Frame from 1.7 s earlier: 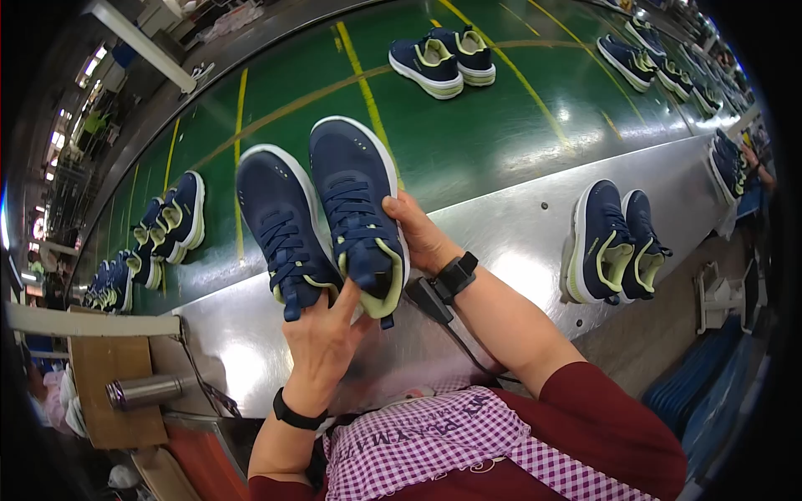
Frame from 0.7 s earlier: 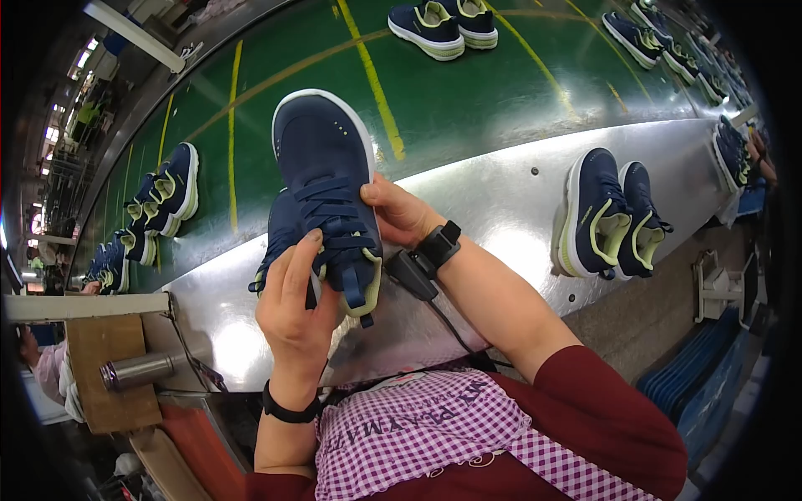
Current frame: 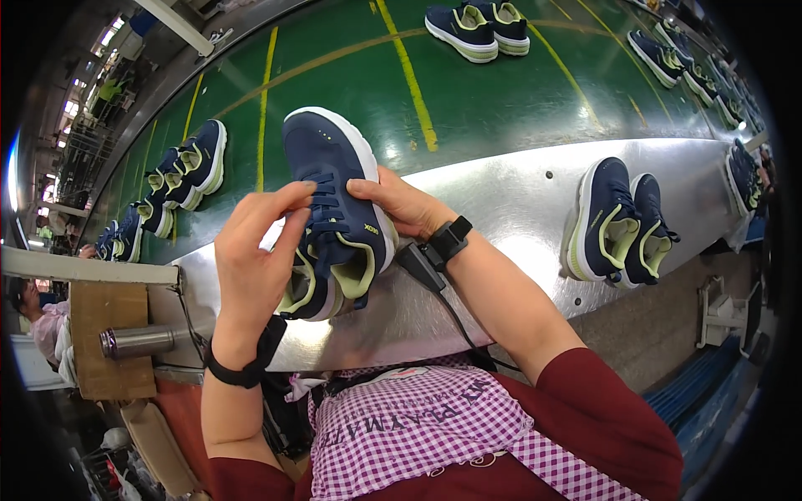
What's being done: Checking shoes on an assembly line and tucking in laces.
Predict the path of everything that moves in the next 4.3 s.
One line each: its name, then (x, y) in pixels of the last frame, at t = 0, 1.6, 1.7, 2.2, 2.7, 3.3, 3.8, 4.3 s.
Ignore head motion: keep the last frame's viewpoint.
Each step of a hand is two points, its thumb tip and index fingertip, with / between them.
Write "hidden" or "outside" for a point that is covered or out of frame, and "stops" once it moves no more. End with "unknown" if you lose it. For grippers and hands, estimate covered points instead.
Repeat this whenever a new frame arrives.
navy sneaker with lime lining (right foot): (338, 203) (344, 188) (356, 177) (338, 190) (325, 197) (319, 202) (320, 197) (335, 191)
left hand: (302, 215)/(307, 189) (281, 214)/(299, 163) (276, 229)/(276, 184) (299, 203)/(291, 170) (290, 209)/(286, 186) (278, 222)/(275, 198) (265, 242)/(249, 186) (259, 313)/(220, 275)
right hand: (348, 183)/(325, 169) (352, 162)/(322, 166) (380, 148)/(328, 159) (363, 172)/(321, 169) (344, 186)/(318, 173) (331, 195)/(315, 177) (338, 177)/(310, 174) (352, 141)/(332, 149)

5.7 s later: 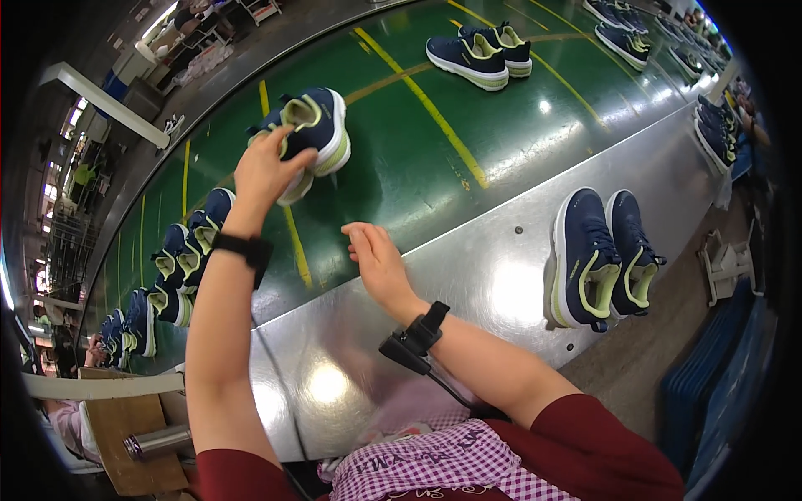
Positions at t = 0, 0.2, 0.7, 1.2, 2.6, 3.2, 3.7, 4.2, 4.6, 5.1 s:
navy sneaker with lime lining (left foot): (278, 157) (300, 146) stops
navy sneaker with lime lining (right foot): (318, 128) (340, 137) stops
navy sneaker with lime lining (left foot): (204, 234) (204, 234) (196, 242) (192, 259) (255, 316) (275, 411) (292, 401) (290, 414) (297, 413) (279, 425)
navy sneaker with lime lining (right foot): (222, 210) (222, 210) (224, 229) (236, 246) (319, 278) (387, 323) (352, 374) stops
left hand: (313, 158)/(288, 131) (335, 160)/(316, 131) (242, 257)/(221, 237) (269, 304)/(247, 297) (359, 355)/(330, 336) (340, 441)/(308, 420) (310, 417)/(259, 392) (319, 448)/(257, 429) (297, 450)/(279, 431) (276, 444)/(264, 432)
right hand: (355, 230)/(345, 231) (359, 230)/(351, 231) (347, 247)/(347, 242) (345, 245)/(344, 244) (335, 243)/(308, 258) (397, 307)/(403, 294) (327, 431)/(317, 378) (326, 435)/(303, 392) (333, 436)/(312, 392) (334, 445)/(301, 403)

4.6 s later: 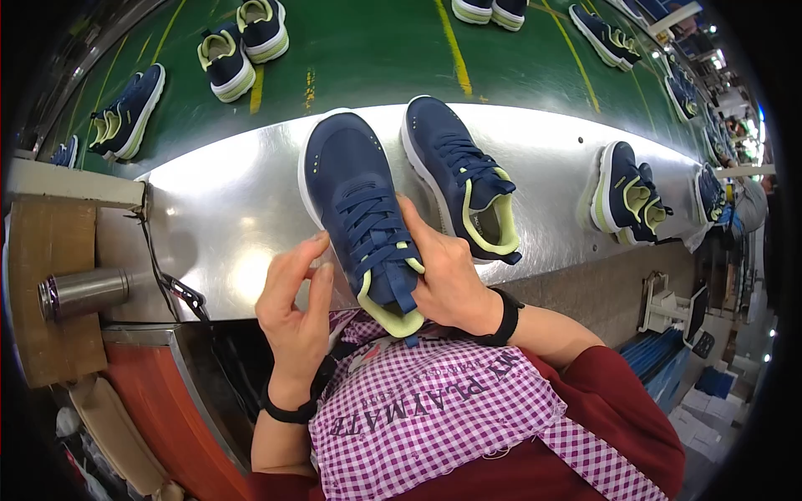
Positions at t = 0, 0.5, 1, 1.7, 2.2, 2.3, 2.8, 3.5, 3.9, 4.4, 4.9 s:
navy sneaker with lime lining (left foot): (362, 219) (340, 229) (345, 227) (329, 233) (344, 226) (343, 227) (331, 235) (293, 243) (316, 240) (351, 232) (349, 234)
left hand: (339, 279)/(330, 241) (321, 261)/(314, 236) (323, 270)/(317, 254) (312, 280)/(310, 272) (296, 281)/(287, 246) (310, 282)/(318, 248) (301, 270)/(313, 241) (288, 277)/(303, 250) (305, 246)/(320, 229) (322, 287)/(314, 261) (326, 293)/(334, 258)
right hand: (391, 265)/(401, 191) (388, 277)/(386, 201) (389, 279)/(388, 203) (380, 278)/(378, 206) (391, 276)/(390, 200) (391, 276)/(391, 198) (383, 277)/(377, 203) (358, 275)/(339, 219) (374, 273)/(361, 210) (388, 274)/(391, 204) (387, 279)/(392, 205)

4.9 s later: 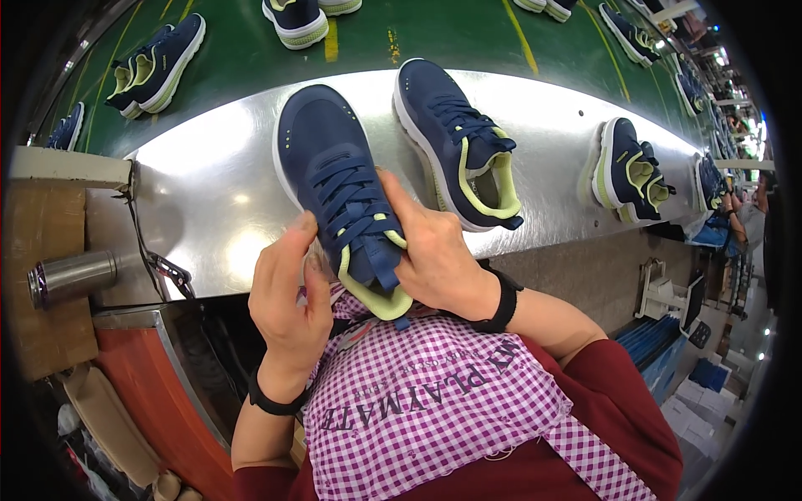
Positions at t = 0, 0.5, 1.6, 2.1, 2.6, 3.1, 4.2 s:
navy sneaker with lime lining (left foot): (341, 198) (326, 200) (290, 206) (348, 199) (338, 201) stops
navy sneaker with lime lining (right foot): (457, 144) (457, 144) (457, 144) (457, 144) (439, 148) stops
left hand: (315, 259)/(323, 220) (315, 226)/(325, 196) (298, 242)/(326, 207) (348, 233)/(365, 196) (401, 172)/(416, 132) (403, 169)/(412, 133) (388, 165)/(419, 136)
right hand: (381, 246)/(387, 167) (371, 251)/(373, 174) (345, 251)/(339, 181) (503, 169)/(509, 121) (481, 195)/(489, 143) (476, 200)/(487, 147) (465, 212)/(481, 158)

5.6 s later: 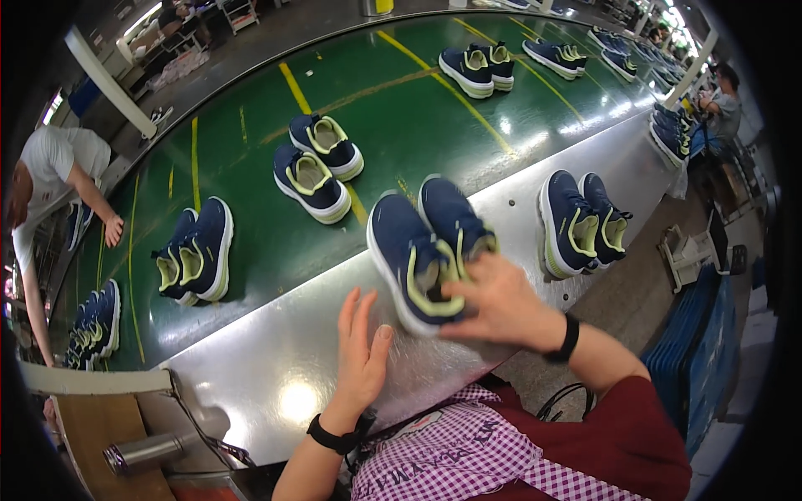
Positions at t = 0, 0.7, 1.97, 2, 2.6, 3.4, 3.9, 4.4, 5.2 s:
navy sneaker with lime lining (left foot): (411, 261) (386, 110) stops
navy sneaker with lime lining (right foot): (459, 232) (425, 98) stops
navy sneaker with lime lining (left foot): (311, 184) (302, 177) (292, 366) (292, 367) (290, 389) (280, 417) (287, 406) (298, 379) (279, 376)
navy sneaker with lime lining (right foot): (327, 145) (315, 130) (341, 322) (339, 321) (343, 327) (343, 327) (343, 327) (330, 338) (332, 351)
left hand: (388, 332)/(365, 294) (385, 340)/(363, 307) (371, 419)/(361, 406) (370, 420)/(364, 409) (365, 449)/(366, 450) (371, 458)/(373, 460) (360, 451)/(352, 453) (351, 435)/(331, 426) (336, 442)/(315, 431)
right hand: (446, 326)/(449, 287) (347, 210)/(322, 171) (380, 389)/(354, 376) (380, 391)/(355, 379) (360, 411)/(337, 399) (336, 413)/(323, 414) (347, 431)/(315, 412) (378, 362)/(360, 323) (366, 385)/(356, 337)

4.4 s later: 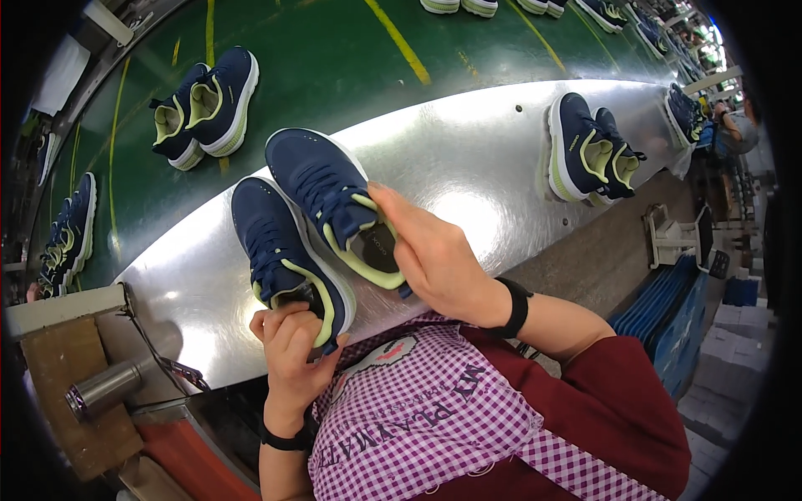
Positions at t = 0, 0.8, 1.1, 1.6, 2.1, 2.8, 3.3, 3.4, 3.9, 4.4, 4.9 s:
navy sneaker with lime lining (left foot): (288, 261) (269, 247) (269, 247) (269, 247) (269, 247) (211, 272) (103, 131) (132, 115) stops
navy sneaker with lime lining (right foot): (336, 207) (336, 224) (342, 230) (343, 227) (340, 219) (264, 258) (129, 115) (166, 81) stops
navy sneaker with lime lining (left foot): (178, 119) (178, 119) (178, 119) (178, 119) (178, 119) (178, 119) (178, 119) (178, 119) (217, 86) (203, 190) (220, 212)
navy sneaker with lime lining (right foot): (224, 101) (224, 101) (224, 101) (224, 101) (224, 101) (224, 101) (224, 101) (224, 101) (269, 81) (273, 162) (278, 177)
left hand: (342, 343)/(322, 328) (330, 348)/(308, 330) (318, 284)/(310, 269) (323, 277)/(318, 258) (296, 276)/(288, 235) (303, 335)/(268, 316) (115, 127)/(99, 118) (140, 91)/(127, 78) (265, 137)/(247, 111) (298, 268)/(266, 235) (317, 281)/(290, 250)
right hand: (394, 239)/(380, 184) (372, 271)/(374, 199) (380, 273)/(387, 200) (366, 282)/(392, 203) (372, 271)/(390, 196) (298, 268)/(284, 220) (314, 182)/(305, 177) (315, 182)/(307, 177) (307, 185)/(301, 182) (296, 215)/(307, 122) (313, 242)/(296, 143)

